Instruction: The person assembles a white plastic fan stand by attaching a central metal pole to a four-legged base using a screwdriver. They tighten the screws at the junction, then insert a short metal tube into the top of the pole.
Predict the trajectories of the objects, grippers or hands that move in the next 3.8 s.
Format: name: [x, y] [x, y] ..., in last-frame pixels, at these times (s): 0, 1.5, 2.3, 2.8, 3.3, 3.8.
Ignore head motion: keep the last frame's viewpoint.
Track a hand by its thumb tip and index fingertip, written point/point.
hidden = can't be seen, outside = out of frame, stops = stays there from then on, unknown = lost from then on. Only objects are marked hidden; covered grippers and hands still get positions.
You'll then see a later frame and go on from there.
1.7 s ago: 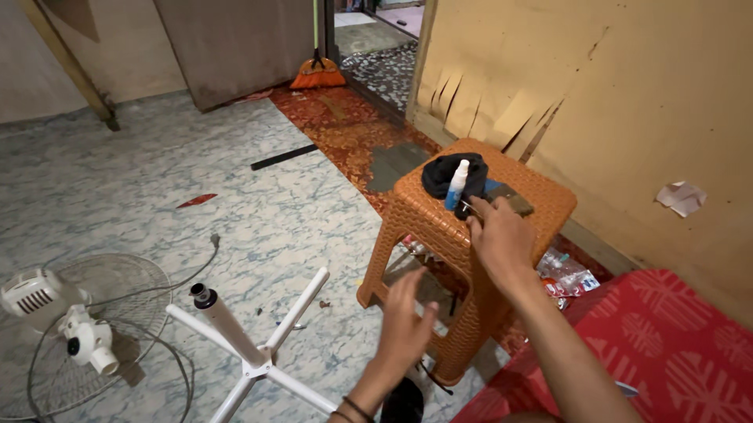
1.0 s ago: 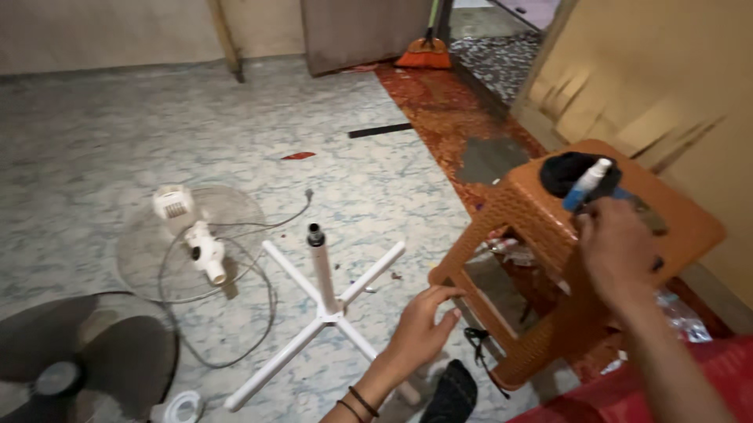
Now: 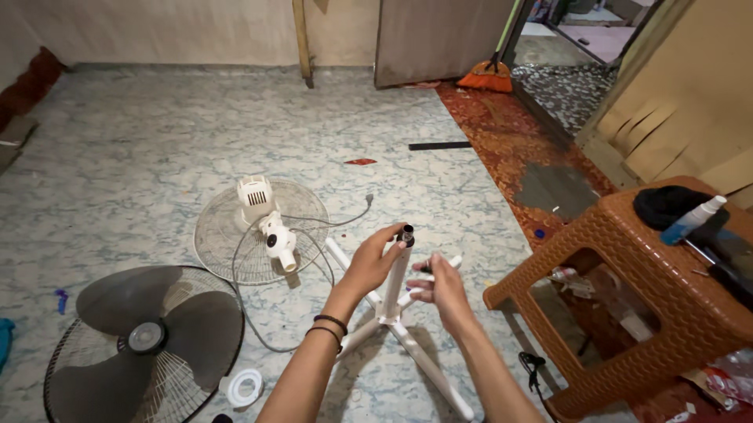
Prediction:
black locking knob screw: [427, 266] [404, 268] stops
right hand: [439, 258]/[424, 264] [395, 266]/[407, 265] [401, 263]/[397, 268] [411, 261]/[395, 266] [413, 262]/[398, 262] [412, 259]/[395, 260]

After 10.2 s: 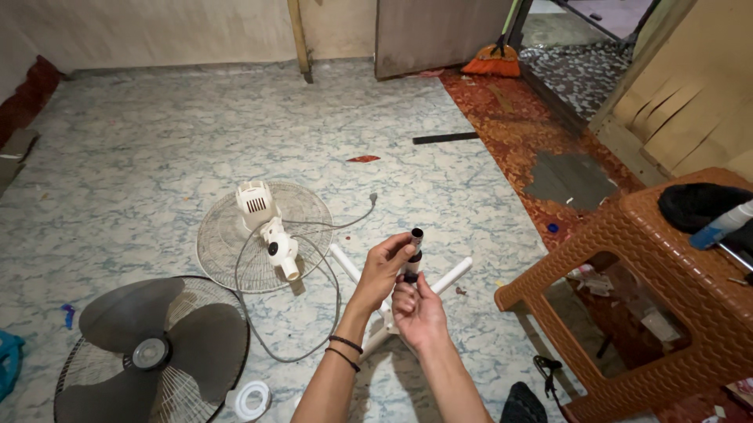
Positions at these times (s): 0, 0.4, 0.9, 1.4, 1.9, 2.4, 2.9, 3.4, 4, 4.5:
left hand: [411, 247]/[414, 237] [412, 247]/[415, 238] [412, 247]/[415, 237] [412, 247]/[415, 238] [411, 247]/[414, 237] [410, 246]/[412, 236] [408, 248]/[411, 237] [398, 267]/[398, 252] [340, 302]/[349, 328] [323, 321]/[330, 343]
right hand: [422, 272]/[405, 279] [416, 271]/[401, 282] [422, 269]/[405, 281] [424, 273]/[405, 279] [417, 270]/[401, 281] [421, 267]/[408, 276] [421, 271]/[400, 276] [422, 271]/[404, 282] [391, 295]/[389, 318] [361, 314]/[354, 327]

